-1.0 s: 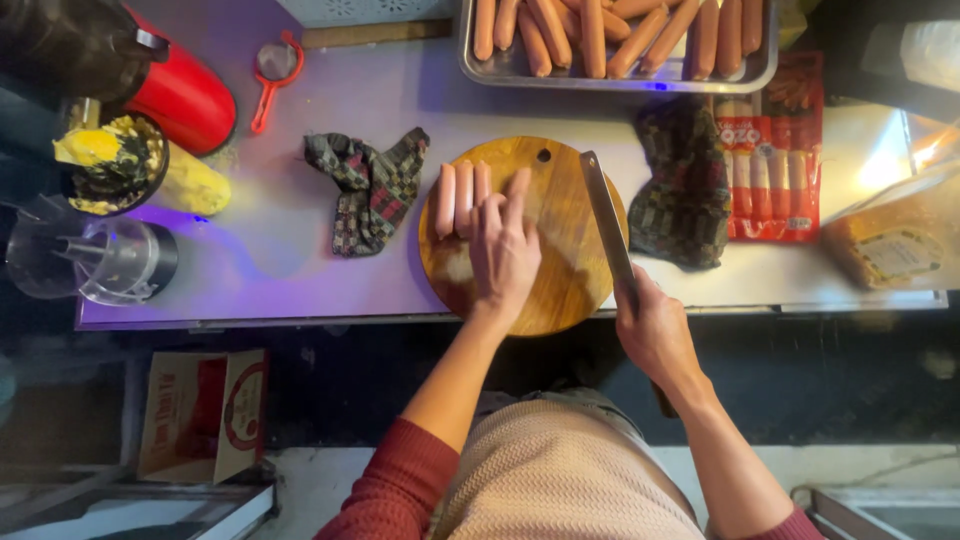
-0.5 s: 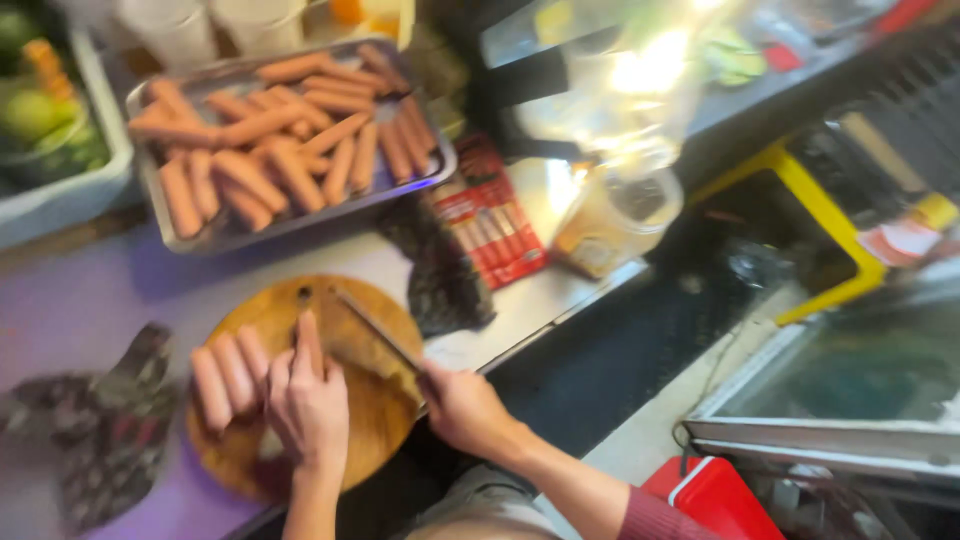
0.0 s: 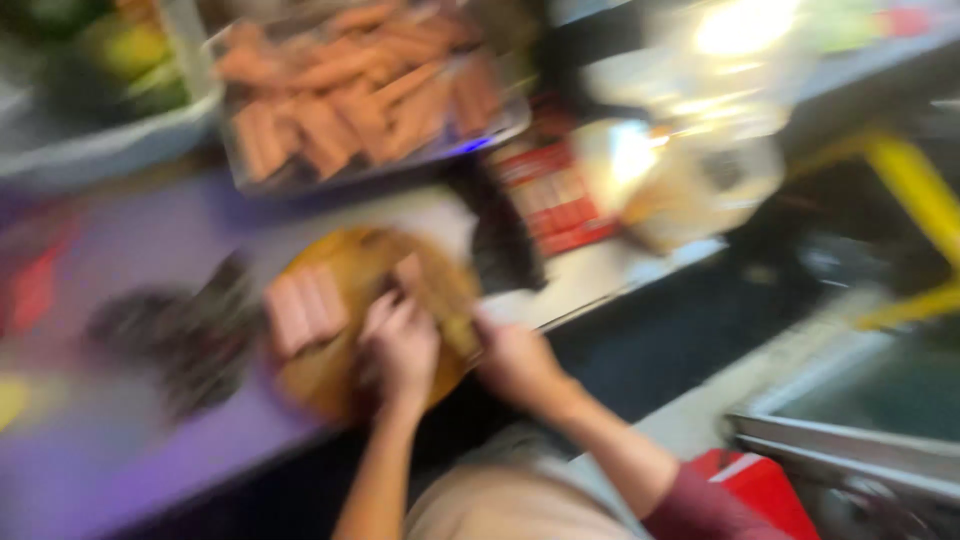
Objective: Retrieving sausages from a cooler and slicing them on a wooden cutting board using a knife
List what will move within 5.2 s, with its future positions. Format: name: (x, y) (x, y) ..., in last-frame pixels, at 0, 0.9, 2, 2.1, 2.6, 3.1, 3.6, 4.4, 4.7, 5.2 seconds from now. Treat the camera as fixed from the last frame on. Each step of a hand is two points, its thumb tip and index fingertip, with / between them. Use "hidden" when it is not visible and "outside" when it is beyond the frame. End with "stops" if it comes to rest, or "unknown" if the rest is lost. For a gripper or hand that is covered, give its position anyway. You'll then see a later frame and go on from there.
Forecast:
large kitchen knife: (447, 305) (400, 294) (423, 297) (422, 296) (395, 295) (394, 313) (415, 310) (475, 286) (451, 294) (448, 299)
pink sausage: (411, 285) (393, 300) (396, 303) (392, 305) (387, 311) (384, 308) (389, 310) hidden hidden hidden
pink sausage: (285, 316) (285, 316) (285, 316) (285, 316) (285, 316) (285, 316) (285, 316) (285, 316) (273, 328) (238, 345)
left hand: (417, 314)/(414, 301) (402, 334)/(404, 322) (407, 320)/(394, 320) (398, 324)/(389, 319) (401, 339)/(403, 329) (400, 349)/(404, 340) (402, 340)/(396, 336) (326, 312)/(299, 285) (327, 314)/(309, 277) (347, 324)/(320, 288)
right hand: (465, 342)/(462, 324) (432, 342)/(423, 324) (452, 343)/(451, 334) (451, 343)/(448, 331) (429, 341)/(421, 322) (431, 360)/(422, 340) (443, 358)/(435, 334) (489, 333)/(484, 310) (468, 340)/(461, 318) (468, 342)/(463, 324)

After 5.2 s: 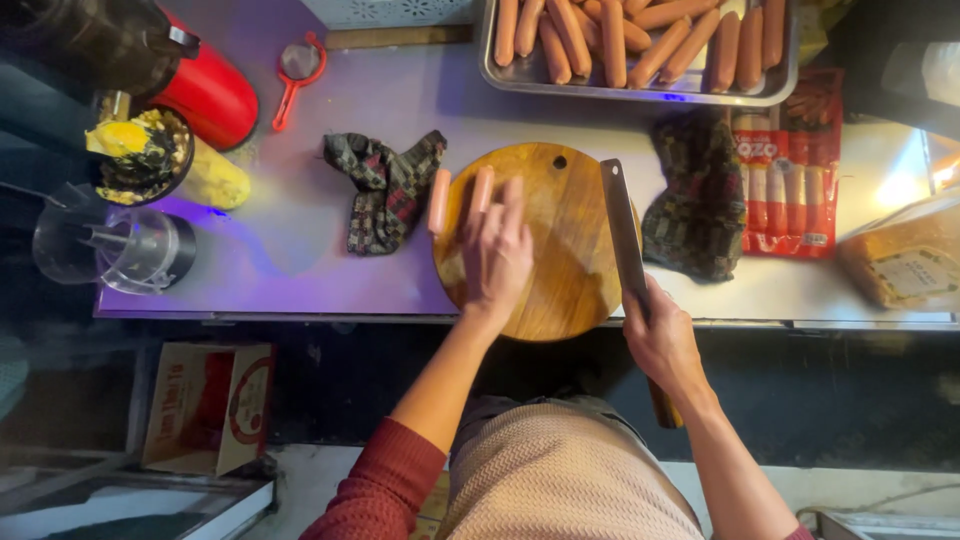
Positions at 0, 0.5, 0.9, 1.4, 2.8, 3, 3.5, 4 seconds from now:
large kitchen knife: (626, 245) (607, 234) (595, 234) (578, 221) (596, 235) (583, 227) (563, 225) (548, 229)
pink sausage: (511, 207) (574, 229) (568, 229) (562, 235) (563, 228) (551, 228) stops
left hand: (521, 227)/(517, 183) (571, 245)/(575, 234) (572, 246)/(580, 235) (563, 261)/(569, 255) (566, 249)/(551, 243) (559, 249)/(554, 237) (553, 261)/(555, 260) (543, 272)/(552, 267)
right hand: (627, 293)/(627, 275) (612, 287)/(610, 264) (604, 288)/(601, 256) (590, 279)/(585, 253) (606, 290)/(603, 269) (595, 287)/(591, 260) (579, 279)/(574, 252) (573, 286)/(567, 259)

